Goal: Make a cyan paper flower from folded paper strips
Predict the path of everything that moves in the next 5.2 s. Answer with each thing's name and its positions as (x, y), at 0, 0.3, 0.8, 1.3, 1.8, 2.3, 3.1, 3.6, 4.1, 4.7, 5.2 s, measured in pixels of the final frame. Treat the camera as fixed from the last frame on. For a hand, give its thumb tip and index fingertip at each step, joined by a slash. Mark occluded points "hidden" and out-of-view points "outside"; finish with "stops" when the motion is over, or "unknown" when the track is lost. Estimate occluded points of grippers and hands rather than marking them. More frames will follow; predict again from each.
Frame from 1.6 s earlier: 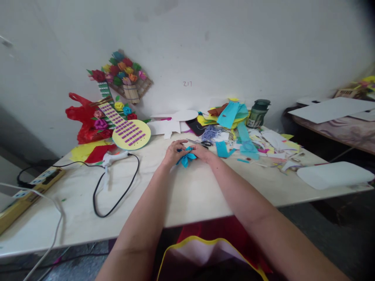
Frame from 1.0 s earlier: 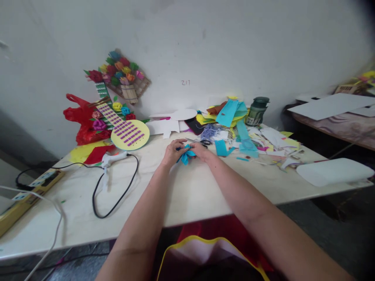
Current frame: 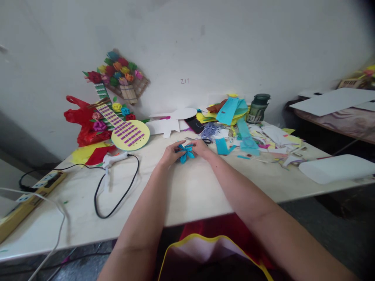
cyan paper flower: (186, 152) (186, 152) (185, 150) (184, 145) (182, 145) (182, 147) (182, 148) (181, 148) (184, 150) stops
left hand: (187, 153)/(186, 141) (186, 154)/(185, 138) (184, 150)/(180, 141) (176, 141)/(178, 143) (183, 148)/(181, 148) (181, 149)/(180, 148) (180, 151)/(180, 149) (180, 150)/(179, 149) (182, 152)/(181, 151) (184, 152)/(183, 151) (184, 150)/(182, 142)
right hand: (187, 149)/(185, 148) (187, 149)/(186, 149) (186, 147)/(186, 148) (188, 144)/(187, 145) (186, 142)/(185, 143) (186, 144)/(186, 147) (185, 149)/(185, 148) (187, 145)/(185, 145) (187, 143)/(187, 144) (189, 145)/(187, 146) (189, 143)/(187, 138)

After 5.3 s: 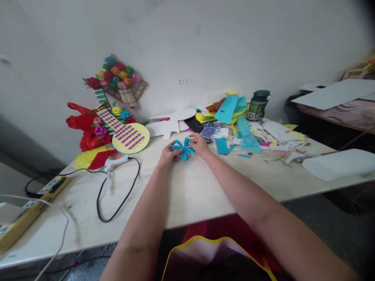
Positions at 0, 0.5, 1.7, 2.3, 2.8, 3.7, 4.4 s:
cyan paper flower: (184, 148) (184, 149) (184, 153) (184, 156) (182, 157) (181, 155) (184, 151)
left hand: (183, 150)/(179, 142) (183, 150)/(179, 149) (181, 145)/(181, 149) (181, 146)/(180, 151) (179, 147)/(178, 151) (179, 145)/(178, 150) (184, 147)/(180, 141)
right hand: (189, 143)/(188, 138) (187, 143)/(188, 145) (185, 148)/(184, 146) (183, 152)/(182, 151) (182, 152)/(181, 152) (182, 150)/(182, 150) (186, 146)/(185, 146)

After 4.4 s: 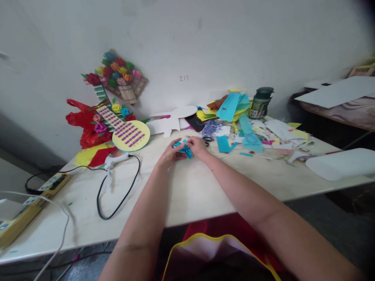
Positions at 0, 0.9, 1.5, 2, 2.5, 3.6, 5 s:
cyan paper flower: (185, 149) (183, 147) (184, 147) (183, 148) (179, 145) stops
left hand: (184, 145)/(181, 139) (186, 146)/(182, 147) (186, 148)/(182, 150) (185, 147)/(181, 150) (183, 145)/(180, 146) unknown

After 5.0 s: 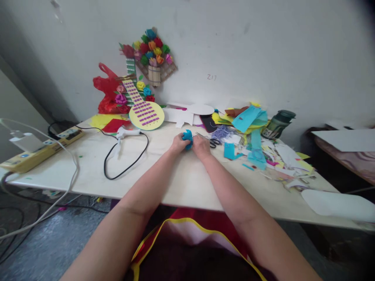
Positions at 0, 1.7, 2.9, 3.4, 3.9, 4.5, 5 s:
left hand: (190, 141)/(188, 139) (193, 145)/(189, 146) (192, 145)/(187, 147) (189, 143)/(189, 142) (190, 140)/(190, 138) stops

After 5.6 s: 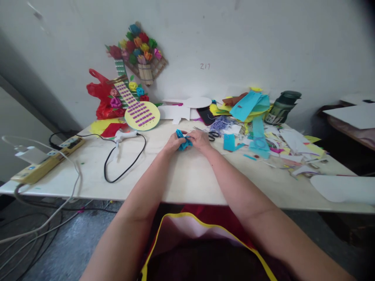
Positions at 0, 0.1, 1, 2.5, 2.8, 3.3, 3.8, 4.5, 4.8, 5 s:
left hand: (186, 141)/(186, 133) (187, 141)/(187, 134) (188, 139)/(185, 142) (188, 137)/(187, 136) (187, 136)/(186, 136) (183, 132)/(185, 134) (185, 134)/(185, 136) (183, 133)/(180, 136) (183, 133)/(180, 137) unknown
right hand: (188, 138)/(184, 137) (188, 137)/(185, 137) (190, 136)/(192, 140) unknown

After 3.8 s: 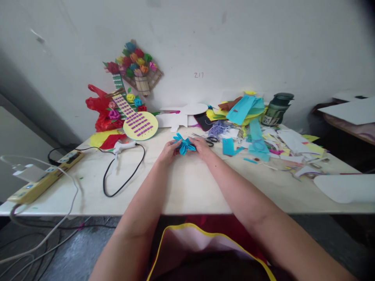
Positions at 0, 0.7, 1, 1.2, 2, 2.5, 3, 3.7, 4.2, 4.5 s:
right hand: (188, 137)/(188, 141) (193, 135)/(193, 137) (185, 145)/(183, 140) (186, 144)/(184, 142) (187, 139)/(187, 141) stops

